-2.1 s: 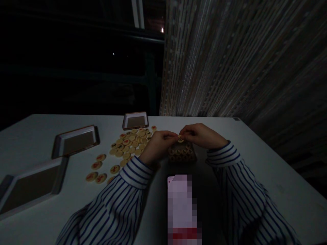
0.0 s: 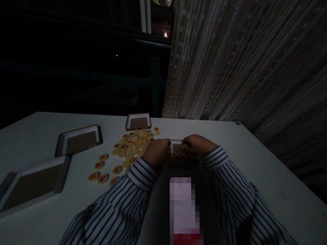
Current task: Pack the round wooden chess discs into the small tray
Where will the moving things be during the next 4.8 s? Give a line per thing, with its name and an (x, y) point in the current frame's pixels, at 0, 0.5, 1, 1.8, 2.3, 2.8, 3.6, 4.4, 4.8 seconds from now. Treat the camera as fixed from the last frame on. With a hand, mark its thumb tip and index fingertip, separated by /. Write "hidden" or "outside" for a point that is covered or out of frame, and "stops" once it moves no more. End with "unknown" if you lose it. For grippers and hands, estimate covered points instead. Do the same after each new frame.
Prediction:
left hand: (170, 147)/(170, 147) (169, 146)/(170, 145) (168, 145)/(169, 144) (167, 145)/(169, 144) (167, 145)/(168, 144) (167, 145)/(168, 144) (159, 133)/(161, 130) stops
right hand: (185, 148)/(183, 147) (185, 149)/(184, 148) (186, 147)/(182, 147) (187, 148)/(183, 148) (187, 148)/(183, 148) (187, 147)/(184, 147) (194, 138)/(191, 138) (187, 148)/(183, 148) (187, 148)/(183, 148)

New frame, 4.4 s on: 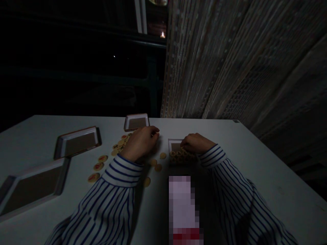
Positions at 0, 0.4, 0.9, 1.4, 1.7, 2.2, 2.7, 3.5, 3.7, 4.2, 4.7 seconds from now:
round wooden chess disc with black character: hidden hidden hidden hidden hidden hidden (115, 148) (115, 148) (115, 148) (108, 166) (107, 167)
left hand: (159, 134)/(159, 131) (158, 134)/(159, 132) (156, 133)/(157, 131) (148, 126)/(150, 125) (139, 126)/(141, 125) (110, 140)/(112, 139) (98, 153)/(104, 148) (79, 155)/(86, 148) (79, 156)/(88, 149) (79, 156)/(88, 149) (86, 155)/(94, 148)
right hand: (185, 147)/(181, 147) (185, 147)/(182, 147) (185, 144)/(183, 145) (183, 137)/(183, 139) (181, 138)/(182, 140) (176, 142)/(176, 144) (157, 153)/(157, 153) (117, 154)/(123, 153) (117, 154)/(121, 153) (103, 169)/(108, 167) (119, 161)/(119, 158)

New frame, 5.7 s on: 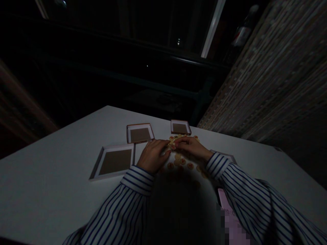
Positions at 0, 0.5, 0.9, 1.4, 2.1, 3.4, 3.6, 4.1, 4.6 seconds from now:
round wooden chess disc with red character: (173, 146) (171, 147) (174, 150) (171, 155) stops
round wooden chess disc with red character: hidden hidden hidden hidden hidden (165, 135) (164, 136) (167, 139) (167, 143)
left hand: (170, 151)/(170, 143) (172, 151)/(173, 146) (165, 147)/(166, 142) (165, 148)/(167, 147) (168, 151)/(169, 153) (164, 135)/(164, 131) (163, 136)/(164, 132) (165, 139)/(166, 136) (160, 137)/(161, 137)
right hand: (175, 146)/(174, 145) (173, 147)/(171, 147) (176, 150)/(172, 147) (172, 155)/(169, 153) (173, 155)/(171, 156) (178, 146)/(175, 147) (178, 146)/(175, 147) (170, 144)/(168, 139) (167, 145)/(166, 143)

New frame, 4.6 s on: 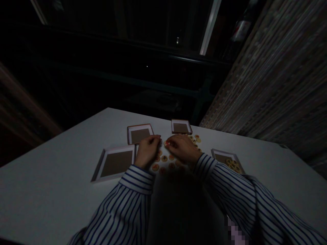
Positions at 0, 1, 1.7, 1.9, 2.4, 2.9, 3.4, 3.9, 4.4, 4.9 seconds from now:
round wooden chess disc with black character: hidden hidden hidden hidden hidden (181, 152) (180, 151) (178, 152) (177, 159) (175, 162)
left hand: (160, 137)/(161, 137) (159, 139)/(161, 138) (162, 141)/(164, 140) (162, 141)/(164, 140) (162, 142)/(164, 141) (173, 148)/(174, 144) (180, 156)/(181, 148) (178, 156)/(180, 149) (178, 162)/(178, 157) (177, 165)/(177, 159)
right hand: (167, 146)/(167, 144) (170, 149)/(170, 150) (178, 165)/(179, 162) (177, 165)/(178, 163) (176, 166)/(176, 164) (182, 152)/(181, 152) (182, 150)/(181, 152) (183, 150)/(181, 151) (188, 151)/(187, 152) (185, 156)/(183, 154)

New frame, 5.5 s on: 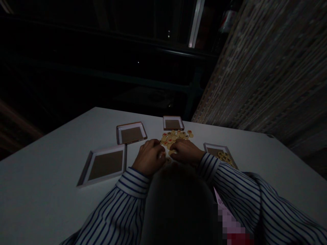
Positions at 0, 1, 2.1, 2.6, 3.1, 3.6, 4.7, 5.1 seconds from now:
round wooden chess disc with black character: (173, 152) (172, 150) (168, 144) (162, 145) hidden hidden hidden hidden
left hand: (165, 155)/(165, 151) (157, 147)/(160, 143) (169, 149)/(169, 142) (164, 147)/(163, 143) (166, 149)/(162, 147) (167, 150)/(161, 146) (156, 142)/(157, 140) (159, 142)/(164, 138)
right hand: (172, 155)/(170, 150) (171, 153)/(170, 148) (171, 143)/(168, 147) (175, 142)/(173, 144) (184, 143)/(181, 144) (186, 147)/(182, 146) (168, 149)/(173, 147) (170, 145)/(171, 148)

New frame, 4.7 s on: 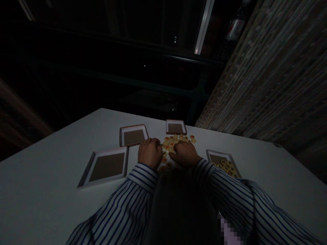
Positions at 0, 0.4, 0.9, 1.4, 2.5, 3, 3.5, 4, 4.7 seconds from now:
round wooden chess disc with black character: hidden (173, 149) (174, 145) (174, 146) (169, 143) (169, 141) (173, 145) (175, 145) (194, 140)
left hand: (158, 146)/(160, 143) (162, 146)/(167, 142) (174, 151)/(174, 141) (174, 150)/(175, 143) (170, 147)/(171, 140) (170, 145)/(169, 139) (174, 150)/(174, 143) (179, 148)/(175, 143) (202, 145)/(194, 138)
right hand: (170, 153)/(175, 152) (172, 150)/(173, 152) (177, 145)/(178, 152) (176, 145)/(177, 152) (184, 144)/(180, 146) (192, 147)/(187, 147) (206, 150)/(199, 149) (212, 152)/(203, 149) (230, 150)/(218, 144)

